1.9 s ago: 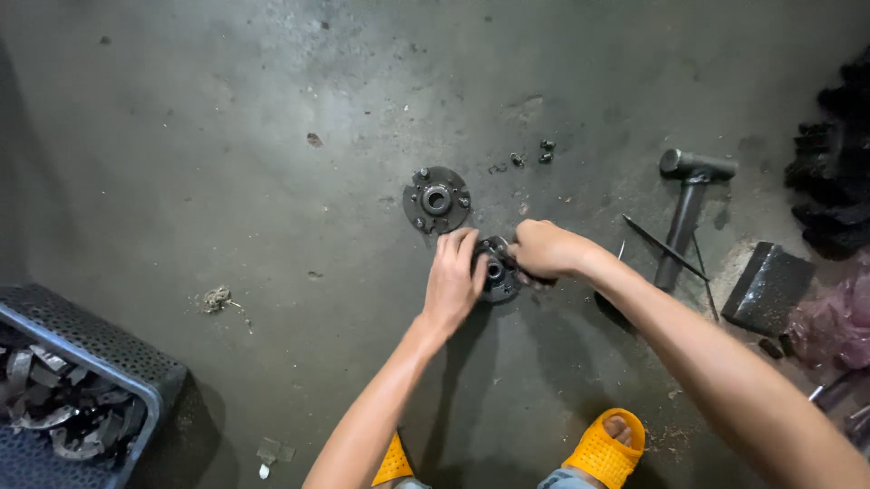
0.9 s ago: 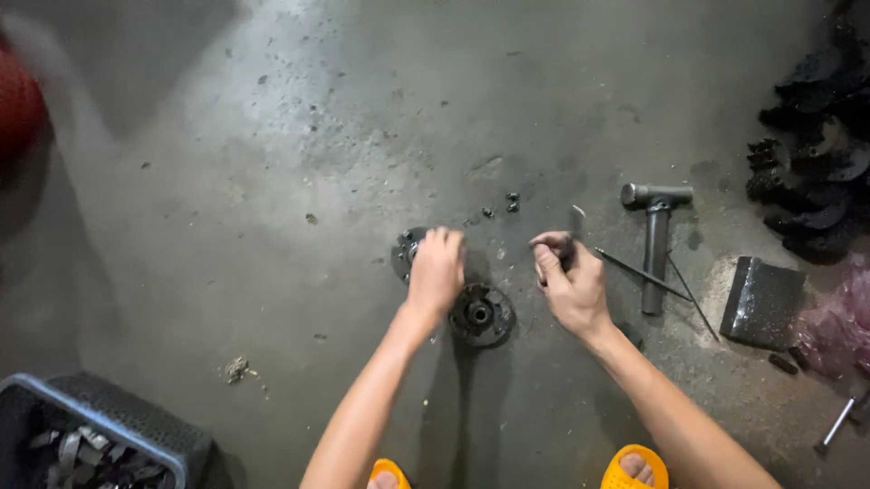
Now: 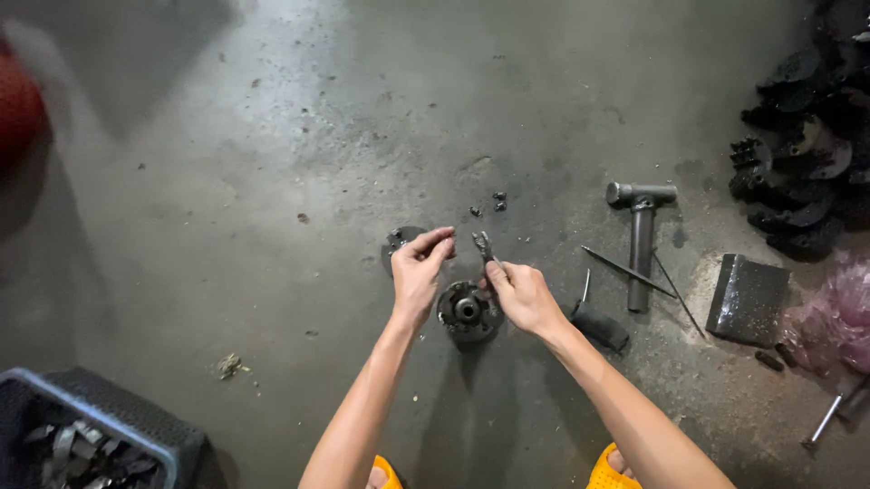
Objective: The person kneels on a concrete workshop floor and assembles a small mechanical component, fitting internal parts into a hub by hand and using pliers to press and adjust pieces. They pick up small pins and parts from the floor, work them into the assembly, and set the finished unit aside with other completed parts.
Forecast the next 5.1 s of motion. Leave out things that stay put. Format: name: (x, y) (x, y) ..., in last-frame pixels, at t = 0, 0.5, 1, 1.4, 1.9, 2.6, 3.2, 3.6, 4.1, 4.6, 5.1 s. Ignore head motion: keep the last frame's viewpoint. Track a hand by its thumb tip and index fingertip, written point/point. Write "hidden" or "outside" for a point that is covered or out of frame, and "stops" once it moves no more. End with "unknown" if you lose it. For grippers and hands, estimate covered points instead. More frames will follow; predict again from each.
metal pliers: (488, 255) (465, 279) (470, 284) (504, 307) (507, 281) (494, 317) (512, 294) (501, 303) stops
tiny retaining clip: (453, 235) (451, 266) (456, 274) (443, 292) (450, 333) (475, 320) (467, 275) (470, 279) (471, 281) hidden hidden
left hand: (450, 242)/(451, 231) (449, 272)/(445, 266) (456, 280)/(450, 275) (444, 294)/(443, 288) (448, 337)/(445, 335) (471, 323)/(473, 321) (465, 274)/(463, 272) (465, 283)/(465, 278) (468, 291)/(469, 278) stops
right hand: (489, 262)/(488, 278) (467, 294)/(479, 304) (473, 295)/(481, 307) (496, 316)/(498, 330) (504, 298)/(512, 300) (484, 325)/(484, 331) (510, 303)/(503, 319) (502, 294)/(496, 305) (497, 292)/(497, 310) (497, 289)/(501, 308) (494, 285)/(500, 307)

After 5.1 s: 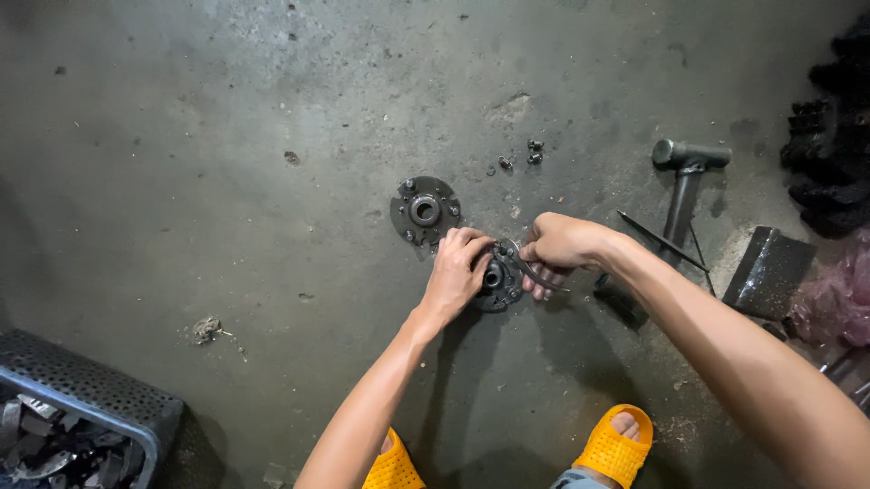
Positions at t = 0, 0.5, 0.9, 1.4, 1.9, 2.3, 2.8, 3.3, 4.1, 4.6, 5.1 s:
metal pliers: (527, 270) (529, 267) (529, 265) (501, 239) (592, 188) (555, 192) (507, 226) (511, 233) (506, 269) (522, 238) (535, 246)
tiny retaining clip: (491, 171) (491, 171) (491, 171) (491, 171) (496, 167) (500, 163) (497, 211) (516, 241) (479, 253) (468, 305) (476, 227)
left hand: (491, 256)/(492, 242) (490, 257)/(493, 242) (491, 265)/(488, 235) (487, 311)/(471, 241) (477, 164)/(488, 155) (491, 174)/(493, 154) (483, 208)/(482, 206) (505, 233)/(499, 226) (474, 264)/(473, 253) (465, 308)/(462, 302) (472, 226)/(466, 223)
right hand: (521, 248)/(527, 274) (519, 251)/(530, 271) (519, 245)/(533, 269) (509, 228)/(514, 236) (569, 200)/(561, 202) (549, 203)/(538, 208) (511, 242)/(511, 249) (520, 251)/(528, 264) (507, 286)/(498, 288) (523, 254)/(523, 247) (536, 263)/(529, 268)

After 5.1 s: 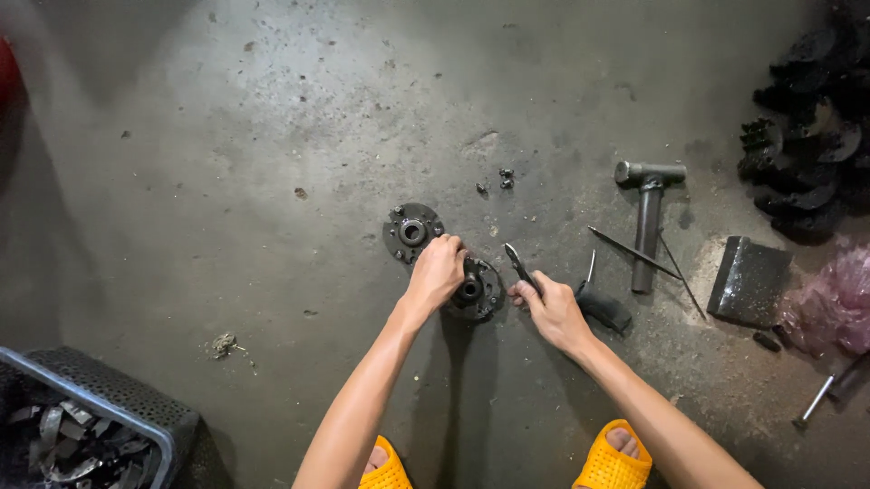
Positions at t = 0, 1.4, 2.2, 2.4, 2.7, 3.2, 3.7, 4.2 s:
round clutch hub assembly with shoes: (472, 289) (469, 280) (468, 283) (469, 281) (466, 278) (475, 271) stops
metal pliers: (521, 269) (499, 280) (502, 273) (503, 272) (488, 209) (513, 194) (558, 207) (493, 253)
small dark spring: (481, 189) (481, 189) (481, 189) (481, 189) (481, 189) (481, 189) (465, 210) (449, 233)
left hand: (464, 252)/(460, 251) (468, 268)/(467, 253) (468, 268)/(468, 254) (468, 269)/(469, 254) (478, 318)/(448, 259) (478, 307)/(454, 246) (474, 205)/(479, 195) (449, 236)/(449, 225)
right hand: (522, 284)/(518, 290) (496, 261)/(500, 284) (495, 261)/(504, 277) (495, 259)/(506, 277) (489, 220)/(495, 242) (513, 214)/(516, 220) (544, 217)/(539, 223) (487, 261)/(490, 267)

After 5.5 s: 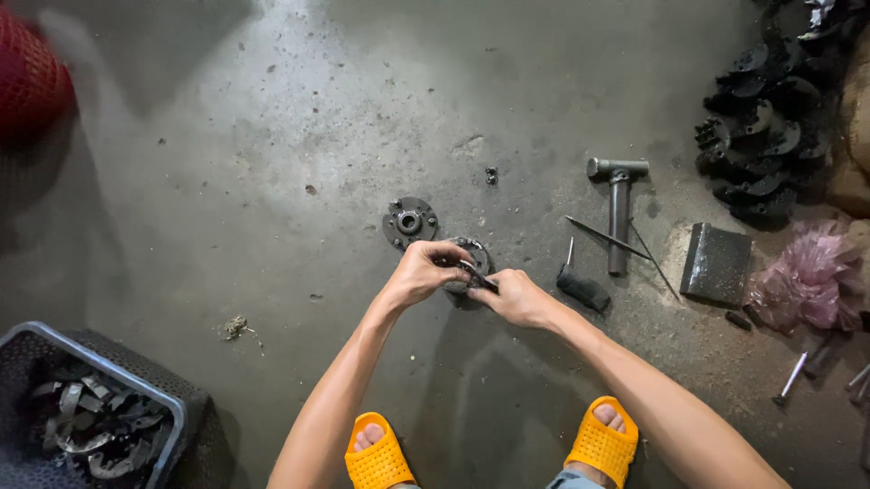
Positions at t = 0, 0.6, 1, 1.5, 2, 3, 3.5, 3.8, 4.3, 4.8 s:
metal pliers: (478, 277) (510, 266) (506, 279) (503, 264) (542, 251) (477, 287) (485, 295) (484, 292) (492, 243) (495, 278)
small dark spring: (492, 179) (492, 179) (492, 179) (492, 179) (484, 205) (464, 264) (471, 278) (467, 276) (435, 297) (460, 257)
left hand: (466, 276)/(470, 264) (452, 278)/(450, 275) (471, 287)/(468, 281) (471, 280)/(469, 272) (485, 200)/(488, 191) (459, 270)/(464, 261) (468, 289)/(472, 279) (467, 286)/(470, 275) (429, 303)/(433, 303) (459, 265)/(456, 258)
right hand: (473, 295)/(484, 292) (501, 273)/(501, 290) (501, 287)/(497, 297) (502, 274)/(509, 287) (531, 256)/(525, 263) (477, 288)/(472, 303) (477, 310)/(491, 321) (475, 305)/(486, 319) (491, 253)/(493, 247) (495, 286)/(487, 303)

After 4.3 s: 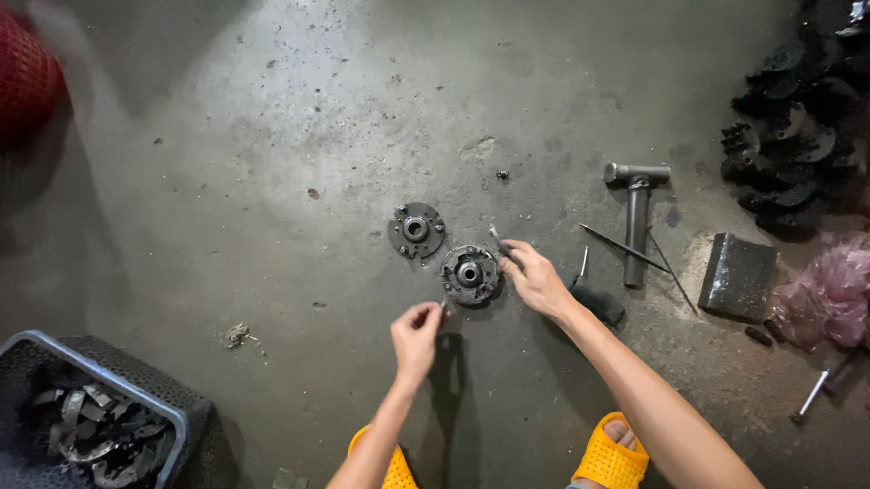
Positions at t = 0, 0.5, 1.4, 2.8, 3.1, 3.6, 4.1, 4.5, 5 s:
round clutch hub assembly with shoes: (470, 274) (482, 266) (480, 261) (483, 262) (483, 262) (483, 262) (483, 262) (487, 268) (483, 245)
metal pliers: (504, 249) (506, 283) (512, 275) (504, 283) (508, 288) (510, 295) (514, 289) (516, 251) (525, 265)
small dark spring: (444, 304) (471, 266) (485, 276) hidden hidden hidden hidden hidden hidden
small dark spring: (502, 175) (502, 175) (502, 175) (489, 263) (489, 271) (493, 277) (463, 269) (464, 297) (476, 256)
left hand: (438, 310)/(442, 309) (470, 272)/(466, 265) (485, 285)/(484, 277) (481, 270)/(485, 258) (485, 281)/(492, 270) (493, 289)/(498, 275) (458, 274)/(458, 267) (461, 303)/(461, 299) (476, 263)/(474, 257)
right hand: (503, 260)/(505, 252) (506, 292)/(497, 309) (506, 286)/(502, 301) (501, 293)/(500, 303) (504, 298)/(513, 304) (499, 308)/(513, 310) (513, 296)/(505, 308) (514, 262)/(515, 262) (520, 277)/(508, 286)

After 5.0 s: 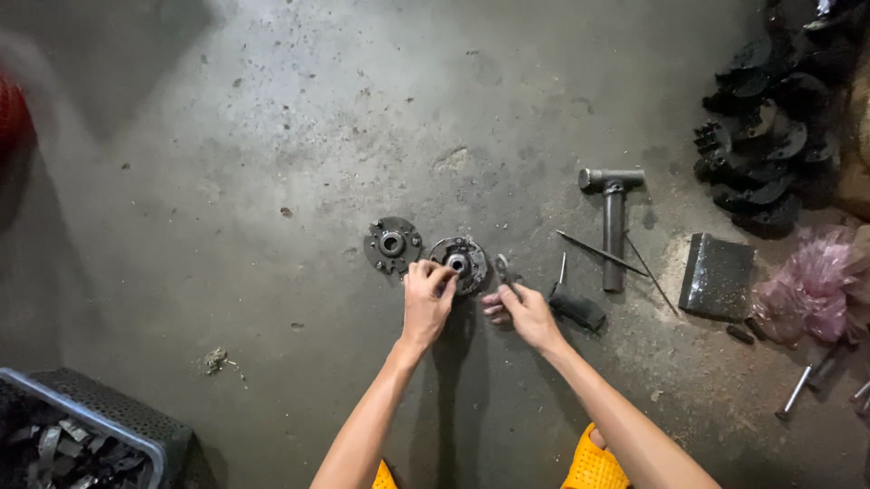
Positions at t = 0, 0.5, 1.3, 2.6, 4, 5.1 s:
round clutch hub assembly with shoes: (458, 265) (459, 263) (462, 266) (458, 270) (467, 297) (467, 304)
metal pliers: (506, 278) (497, 284) (496, 281) (517, 192) stops
thin metal rod: (651, 276) (651, 276) (651, 276) (677, 221) (546, 311) (465, 316)
left hand: (455, 279)/(452, 274) (466, 284)/(464, 276) (470, 286)/(466, 281) (457, 308)/(443, 253) (450, 307)/(427, 270) (451, 312)/(438, 285)
right hand: (503, 289)/(491, 298) (493, 292)/(490, 305) (492, 290)/(491, 292) (674, 229)/(688, 191) (551, 324)/(547, 317) (486, 337)/(489, 337)

